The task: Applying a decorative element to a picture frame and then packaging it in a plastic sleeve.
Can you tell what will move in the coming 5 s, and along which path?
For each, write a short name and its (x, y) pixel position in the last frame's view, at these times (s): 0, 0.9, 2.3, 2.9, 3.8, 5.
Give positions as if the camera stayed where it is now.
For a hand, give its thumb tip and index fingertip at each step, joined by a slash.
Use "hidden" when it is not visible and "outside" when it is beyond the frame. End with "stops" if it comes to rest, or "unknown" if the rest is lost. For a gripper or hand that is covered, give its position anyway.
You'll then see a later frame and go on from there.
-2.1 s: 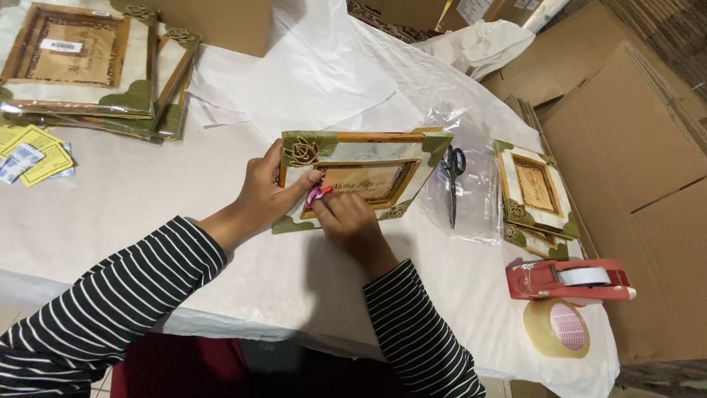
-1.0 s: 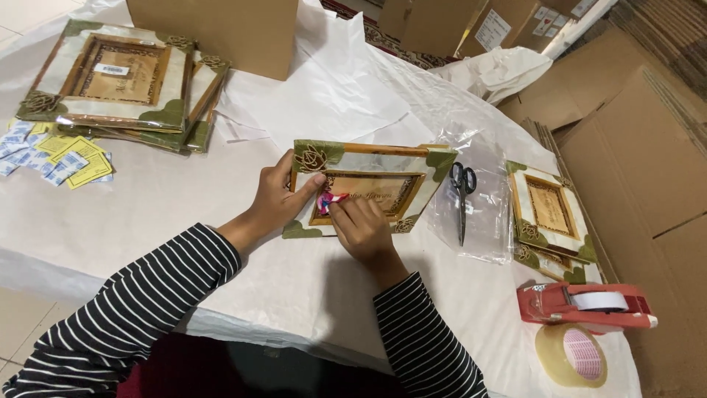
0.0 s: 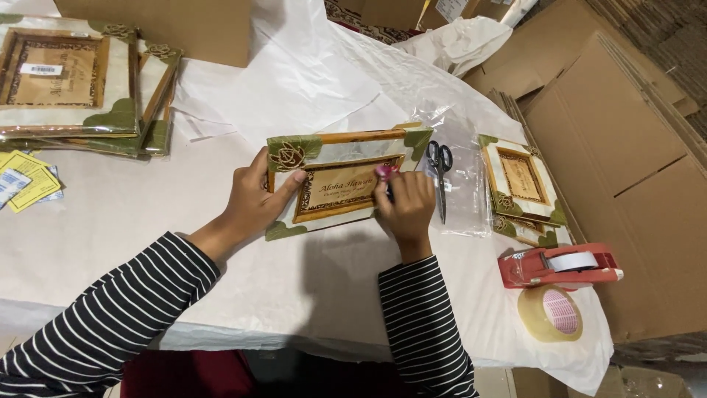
small pink multicolored cloth: (386, 176) (321, 189) (315, 207) (355, 195) (349, 181) (363, 184)
left hand: (306, 172)/(294, 167) (308, 175)/(298, 173) (323, 185)/(301, 164) (313, 181)/(291, 162) (318, 188)/(298, 156) (317, 188)/(301, 168)
right hand: (387, 181)/(388, 182) (313, 218)/(314, 194) (326, 222)/(318, 219) (367, 195)/(365, 200) (343, 201)/(351, 172) (361, 188)/(365, 177)

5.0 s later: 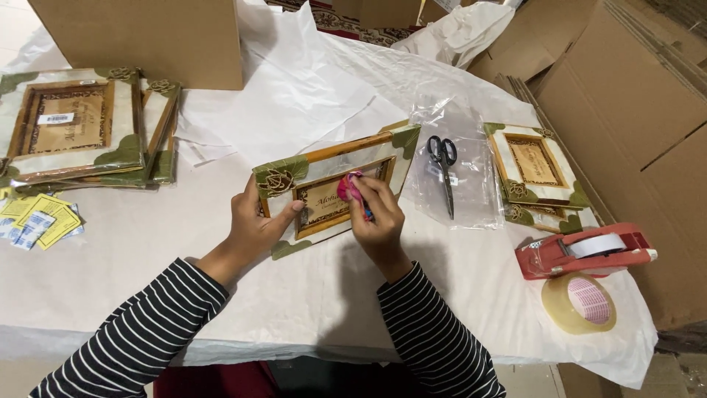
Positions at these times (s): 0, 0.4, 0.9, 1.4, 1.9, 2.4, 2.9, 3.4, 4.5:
white picture frame with green corners: (337, 191) (337, 188) (335, 187) (337, 188) (334, 191) (333, 189) (333, 190) (323, 193) (326, 193)
small pink multicolored cloth: (352, 189) (321, 210) (309, 229) (306, 235) (354, 211) (372, 195) (355, 182) (298, 196) (305, 218)
left hand: (304, 199)/(286, 181) (296, 194)/(282, 181) (300, 197)/(280, 182) (305, 197)/(280, 178) (300, 197)/(281, 178) (304, 198)/(282, 179) (300, 193)/(275, 175) (272, 168)/(270, 149) (290, 181)/(277, 156)
right hand: (351, 193)/(353, 182) (311, 227)/(314, 193) (306, 226)/(302, 207) (305, 234)/(304, 225) (352, 213)/(355, 207) (373, 188)/(375, 186) (355, 189)/(354, 178) (289, 237)/(285, 197) (308, 232)/(308, 235)

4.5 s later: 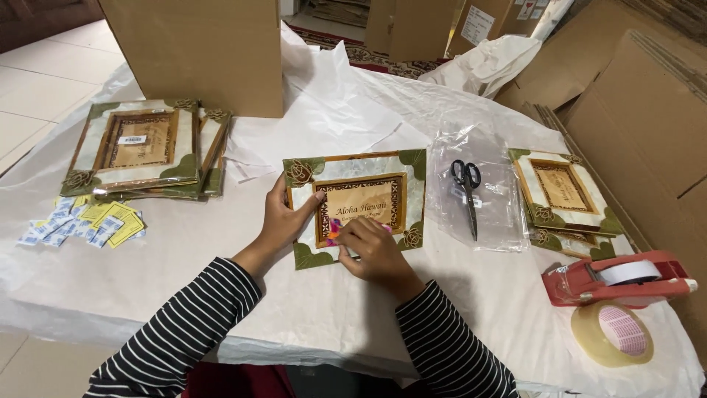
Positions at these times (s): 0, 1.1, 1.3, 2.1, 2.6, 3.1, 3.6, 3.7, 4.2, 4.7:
small pink multicolored cloth: (337, 230) (389, 200) (391, 193) (349, 209) (343, 224) (348, 244) (387, 226) (394, 222) (399, 206) (400, 200)
left hand: (326, 196)/(315, 174) (323, 200)/(311, 170) (325, 201)/(313, 173) (332, 208)/(323, 180) (340, 211)/(324, 181) stops
right hand: (339, 243)/(339, 246) (395, 207)/(389, 202) (398, 201)/(391, 197) (345, 223)/(337, 208) (345, 232)/(333, 231) (346, 253)/(342, 247) (389, 234)/(390, 233) (397, 228)/(399, 229) (406, 202)/(404, 196) (393, 201)/(397, 193)

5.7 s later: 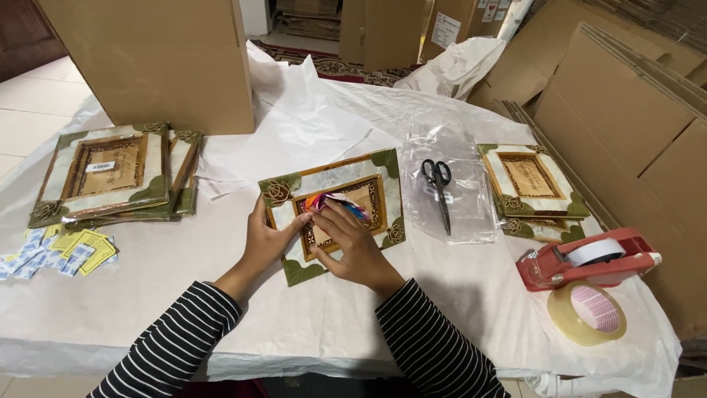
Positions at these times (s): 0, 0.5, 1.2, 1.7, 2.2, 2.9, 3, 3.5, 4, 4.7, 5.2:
small pink multicolored cloth: (333, 205) (325, 215) (351, 205) (314, 244) (352, 229) (371, 195) (370, 195) (328, 203) (313, 215) (320, 233) (319, 248)
right hand: (311, 248)/(308, 219) (314, 251)/(308, 228) (350, 211)/(347, 202) (319, 254)/(313, 252) (356, 237)/(356, 235) (365, 209)/(368, 194) (362, 212)/(368, 194) (312, 249)/(317, 213) (303, 264)/(302, 231) (317, 245)/(314, 230) (322, 249)/(309, 247)

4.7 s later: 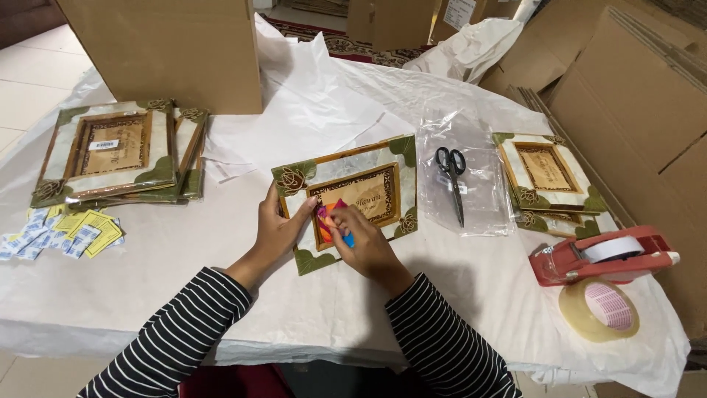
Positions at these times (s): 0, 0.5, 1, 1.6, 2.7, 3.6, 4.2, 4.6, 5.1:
small pink multicolored cloth: (334, 219) (332, 234) (342, 230) (381, 211) (327, 211) (343, 230) (381, 206) (382, 187) (328, 208)
left hand: (315, 200)/(302, 177) (313, 201)/(301, 177) (314, 201)/(299, 178) (315, 201)/(301, 175) (295, 194)/(300, 175) stops
right hand: (331, 231)/(328, 216) (335, 236)/(322, 233) (346, 234)/(339, 235) (385, 211)/(382, 209) (312, 247)/(309, 214) (345, 230)/(343, 229) (385, 206)/(383, 203) (369, 203)/(379, 177) (307, 267)/(313, 206)

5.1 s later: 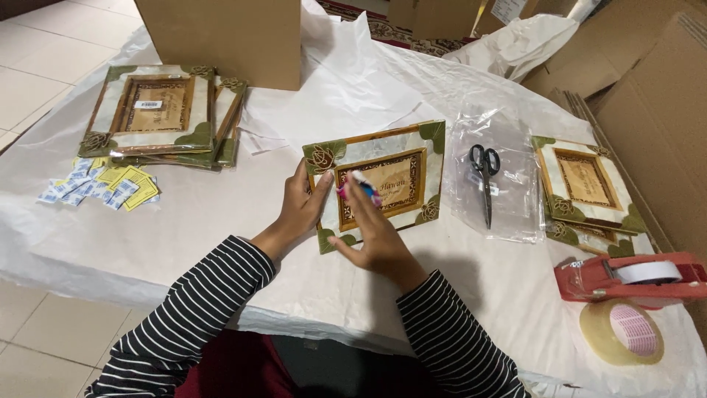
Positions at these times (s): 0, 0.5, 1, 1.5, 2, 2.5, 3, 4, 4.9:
white picture frame with green corners: (376, 186) (375, 184) (374, 184) (371, 184) (373, 186) (372, 183) (365, 181) (369, 190) (396, 192)
small pink multicolored cloth: (357, 190) (353, 204) (368, 214) (412, 202) (411, 176) (350, 195) (347, 211) (383, 202) (471, 209)
left hand: (329, 172)/(333, 157) (325, 168)/(330, 154) (326, 169)/(329, 154) (338, 177)/(330, 162) (343, 183)/(331, 164) (340, 181)/(328, 163) (325, 169)/(319, 153) (318, 168)/(323, 160) (337, 185)/(342, 185)
right hand: (329, 246)/(342, 186) (336, 238)/(335, 214) (362, 223)/(361, 222) (409, 203)/(406, 202) (392, 199)/(401, 171) (328, 247)/(334, 194) (336, 247)/(334, 211) (367, 220)/(375, 204) (423, 218)/(474, 202)

